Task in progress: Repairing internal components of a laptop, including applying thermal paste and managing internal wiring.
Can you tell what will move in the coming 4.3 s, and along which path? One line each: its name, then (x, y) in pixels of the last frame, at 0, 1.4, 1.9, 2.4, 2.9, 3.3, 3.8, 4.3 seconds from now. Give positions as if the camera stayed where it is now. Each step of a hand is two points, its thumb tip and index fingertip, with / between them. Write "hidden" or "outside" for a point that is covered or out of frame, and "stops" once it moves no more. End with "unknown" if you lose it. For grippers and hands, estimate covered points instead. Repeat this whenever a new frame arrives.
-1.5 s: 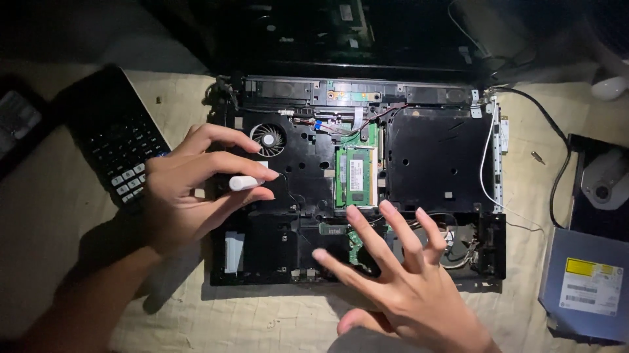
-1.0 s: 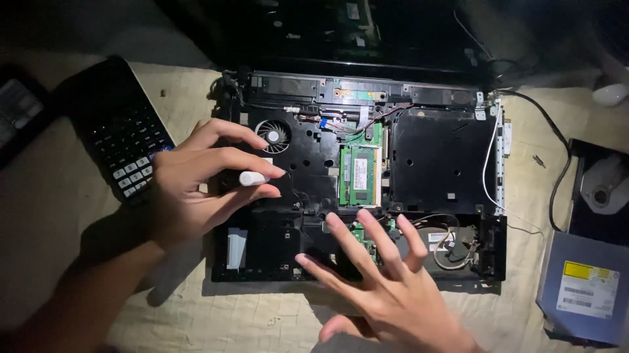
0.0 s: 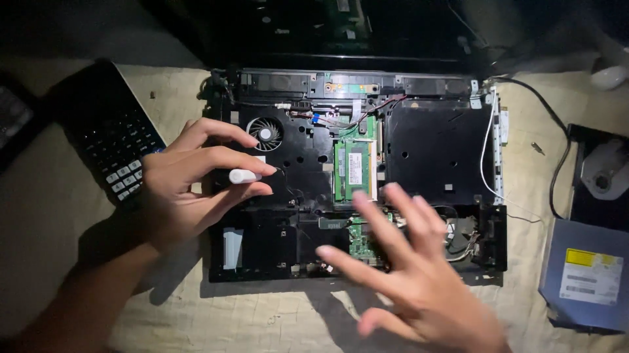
right hand: (357, 329)/(326, 250) (365, 298)/(349, 225) (364, 308)/(340, 236) (338, 315)/(324, 237) (333, 331)/(314, 249) (320, 328)/(308, 246) (330, 309)/(339, 226) (369, 287)/(374, 217)

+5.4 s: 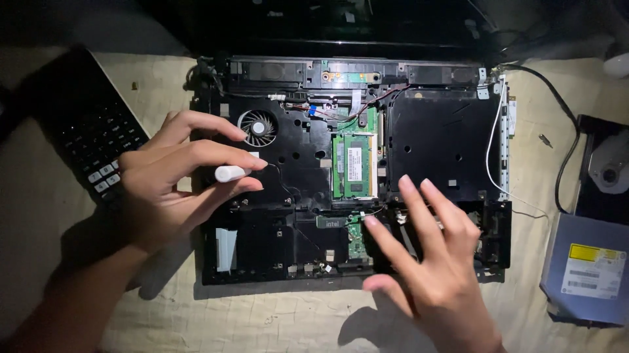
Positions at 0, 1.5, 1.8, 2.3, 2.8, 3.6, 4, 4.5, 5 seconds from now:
white precision screwdriver: (229, 174) (310, 207) (314, 200) (326, 195) (311, 194) (315, 197) (294, 206) (287, 206) (273, 205)
left hand: (259, 179)/(251, 164) (266, 204)/(274, 173) (261, 188)/(269, 168) (248, 192)/(270, 166) (248, 191)/(269, 166) (245, 193)/(269, 167) (241, 193)/(267, 166) (265, 214)/(279, 186) (274, 208)/(272, 199)
right hand: (362, 287)/(367, 221) (328, 228)/(335, 210) (330, 223)/(336, 201) (322, 205)/(377, 212) (326, 197)/(327, 184) (305, 208)/(358, 215) (293, 217)/(325, 213) (272, 217)/(328, 217) (259, 228)/(283, 200)

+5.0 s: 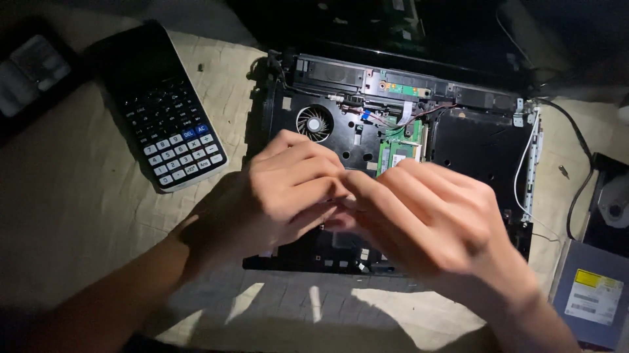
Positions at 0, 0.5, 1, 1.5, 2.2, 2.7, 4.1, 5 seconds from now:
left hand: (348, 203)/(336, 195) (343, 193)/(355, 194) (347, 219)/(349, 197) (339, 195)/(354, 197) (333, 195)/(349, 197) (347, 209)/(346, 200) (347, 197)/(366, 174) (343, 205)/(347, 195)
right hand: (334, 220)/(362, 195) (359, 210)/(361, 200) (325, 211)/(385, 222) (359, 209)/(370, 197) (362, 216)/(364, 203) (329, 212)/(382, 237) (368, 213)/(365, 198) (355, 199)/(370, 210)

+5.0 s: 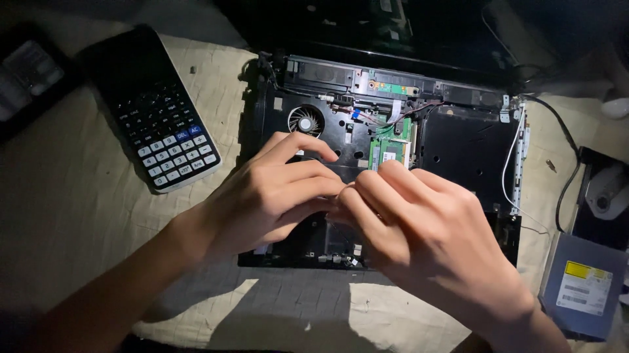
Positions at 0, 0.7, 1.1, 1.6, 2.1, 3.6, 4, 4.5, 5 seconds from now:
white precision screwdriver: (336, 199) (335, 201) (337, 201) (306, 192) (294, 187) (290, 194) (291, 198) (289, 196) (294, 201)
left hand: (335, 202)/(339, 192) (327, 195)/(338, 196) (331, 200)/(339, 197) (302, 194)/(314, 183) (300, 193)/(297, 179) (298, 192)/(295, 191) (297, 208)/(307, 201) (308, 217)/(292, 191) (299, 199)/(297, 198)
right hand: (346, 195)/(361, 206) (332, 199)/(364, 221) (327, 203)/(374, 226) (295, 195)/(342, 210) (285, 192)/(326, 196) (293, 214)/(296, 187) (296, 213)/(299, 203) (272, 205)/(328, 214) (301, 234)/(285, 190)

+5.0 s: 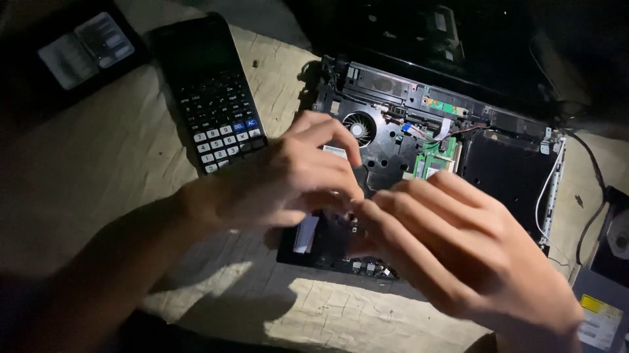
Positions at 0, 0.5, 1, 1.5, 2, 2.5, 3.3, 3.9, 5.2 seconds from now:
white precision screwdriver: (350, 208) (348, 207) (346, 206) (344, 205) (349, 205) (338, 201) (343, 201) (347, 201) (341, 204)
left hand: (347, 206)/(348, 205) (335, 203)/(353, 212) (340, 213)/(347, 210) (344, 225)/(350, 205) (361, 213)/(345, 204) (351, 205)/(338, 204) (349, 220)/(351, 206) (354, 196)/(344, 196) (346, 218)/(344, 205)
right hand: (361, 242)/(355, 198) (367, 228)/(359, 214) (349, 216)/(357, 203) (333, 211)/(366, 199) (333, 208)/(374, 211) (329, 216)/(364, 198) (351, 215)/(351, 195) (336, 192)/(369, 221) (337, 211)/(366, 223)

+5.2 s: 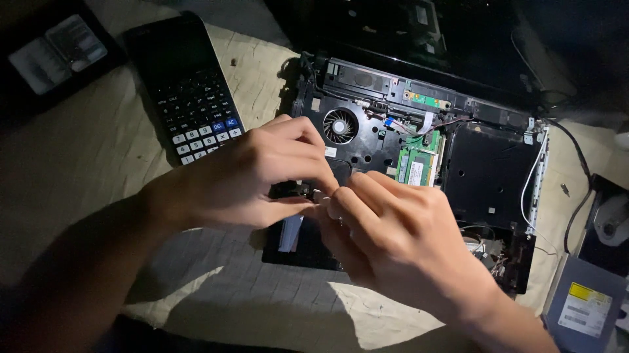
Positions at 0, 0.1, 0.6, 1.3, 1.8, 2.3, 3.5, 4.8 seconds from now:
right hand: (319, 207)/(349, 218) (320, 202)/(349, 221) (331, 205)/(347, 197) (327, 207)/(346, 218) (327, 199)/(361, 230) (310, 202)/(356, 211) (336, 200)/(350, 211) (328, 205)/(349, 215)

